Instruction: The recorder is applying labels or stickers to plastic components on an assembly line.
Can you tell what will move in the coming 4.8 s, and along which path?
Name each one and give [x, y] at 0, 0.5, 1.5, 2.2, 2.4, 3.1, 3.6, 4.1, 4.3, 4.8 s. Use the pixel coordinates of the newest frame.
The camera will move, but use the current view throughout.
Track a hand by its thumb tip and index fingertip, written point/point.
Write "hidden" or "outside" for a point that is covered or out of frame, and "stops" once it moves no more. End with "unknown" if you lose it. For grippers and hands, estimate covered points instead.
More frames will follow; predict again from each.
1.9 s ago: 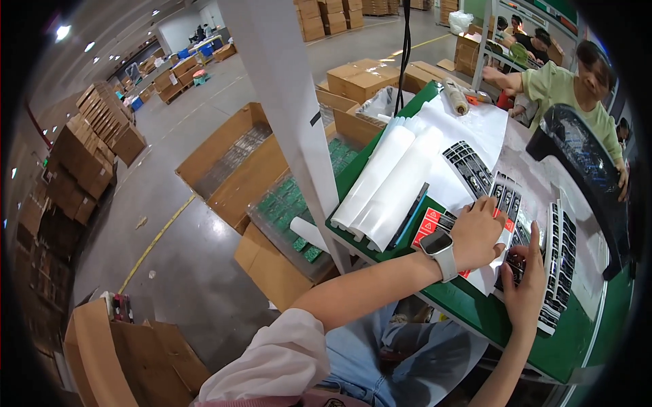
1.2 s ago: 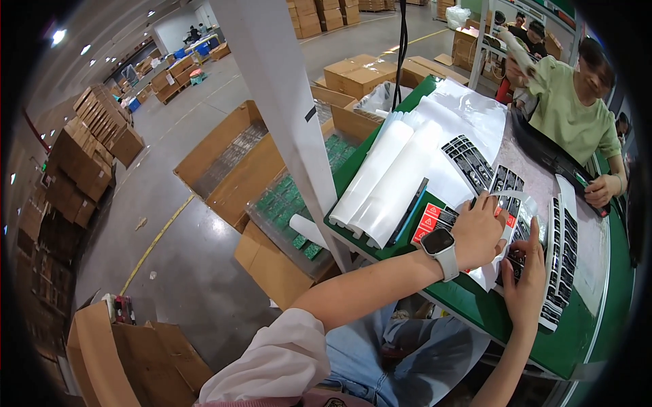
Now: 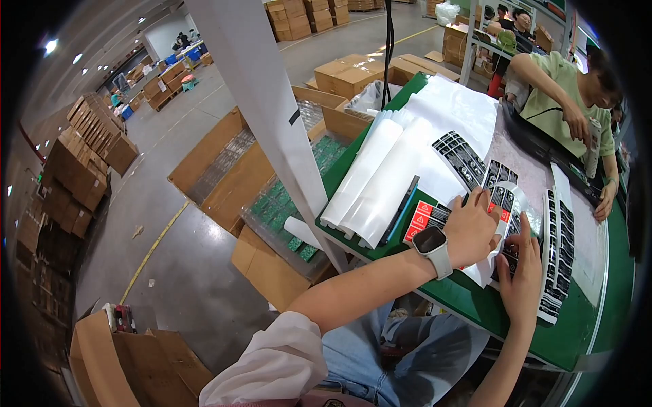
warning label sheet with white backing: [497, 217] [499, 217] [470, 210] [465, 187] [468, 187] [492, 227] stops
black and red warning sticker: hidden hidden [505, 237] hidden hidden hidden hidden [525, 370] outside [386, 369]
long black plastic panel: hidden hidden hidden hidden hidden hidden outside [434, 383] [415, 378] [409, 369]
left hand: [493, 239]/[492, 209] [494, 239]/[493, 210] [475, 221]/[481, 195] [475, 185]/[474, 166] [475, 173]/[476, 154] [531, 364]/[570, 329] [371, 382]/[413, 359] [365, 331]/[382, 321] [369, 396]/[397, 351] [363, 354]/[352, 348]
right hand: [504, 258]/[524, 213] [505, 258]/[524, 214] [484, 247]/[501, 216] unknown

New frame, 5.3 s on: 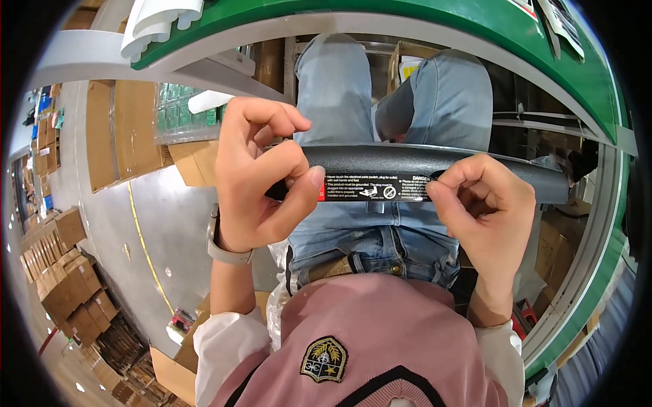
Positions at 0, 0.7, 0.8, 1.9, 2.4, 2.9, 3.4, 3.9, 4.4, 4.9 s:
black and red warning sticker: [371, 188] [369, 189] [368, 189] [356, 177] [349, 183] hidden hidden hidden hidden hidden
long black plastic panel: [410, 171] [404, 172] [404, 172] [420, 166] [426, 171] [612, 264] stops
left hand: [312, 172]/[294, 182] [320, 177]/[276, 184] [319, 177]/[271, 182] [306, 163]/[261, 170] [257, 149]/[242, 157] [355, 105]/[339, 117] outside unknown
right hand: [432, 185]/[448, 187] [436, 189]/[450, 192] [436, 189]/[450, 191] [394, 210]/[364, 170] [544, 209]/[553, 190] [586, 300]/[581, 303] unknown

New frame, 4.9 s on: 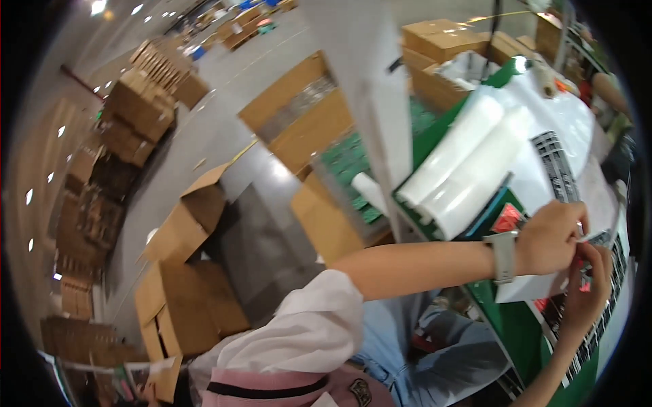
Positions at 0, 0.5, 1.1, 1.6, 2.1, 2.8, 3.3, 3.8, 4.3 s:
warning label sheet with white backing: [545, 277] [536, 278] [532, 277] [545, 255] [539, 227] [562, 256] stops
black and red warning sticker: hidden hidden hidden [529, 263] outside hidden hidden hidden [496, 367]
left hand: [569, 232]/[575, 226] [566, 226]/[568, 230] [581, 239]/[576, 238] [563, 237]/[559, 234] [543, 197]/[544, 188] [573, 226]/[574, 221] unknown
right hand: [579, 261]/[583, 246] [574, 255]/[579, 243] [578, 261]/[584, 247] [567, 281]/[576, 280] outside unknown

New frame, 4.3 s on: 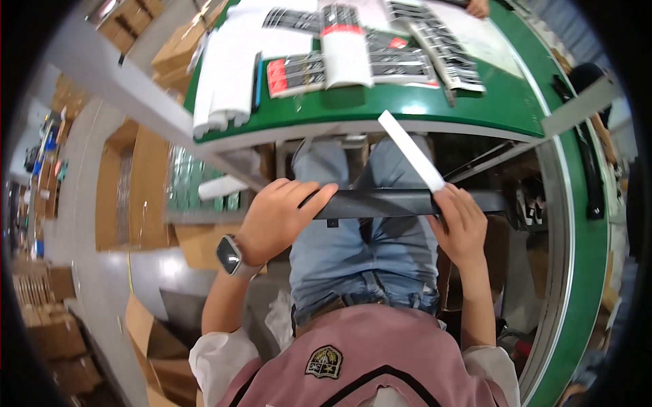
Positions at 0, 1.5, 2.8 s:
black and red warning sticker: [412, 152] [319, 231] [315, 230]
long black plastic panel: [392, 202] [335, 214] [338, 215]
left hand: [301, 216]/[331, 189] [287, 227]/[274, 235] [285, 227]/[258, 231]
right hand: [434, 218]/[442, 196] [359, 228]/[367, 226] [355, 226]/[361, 224]

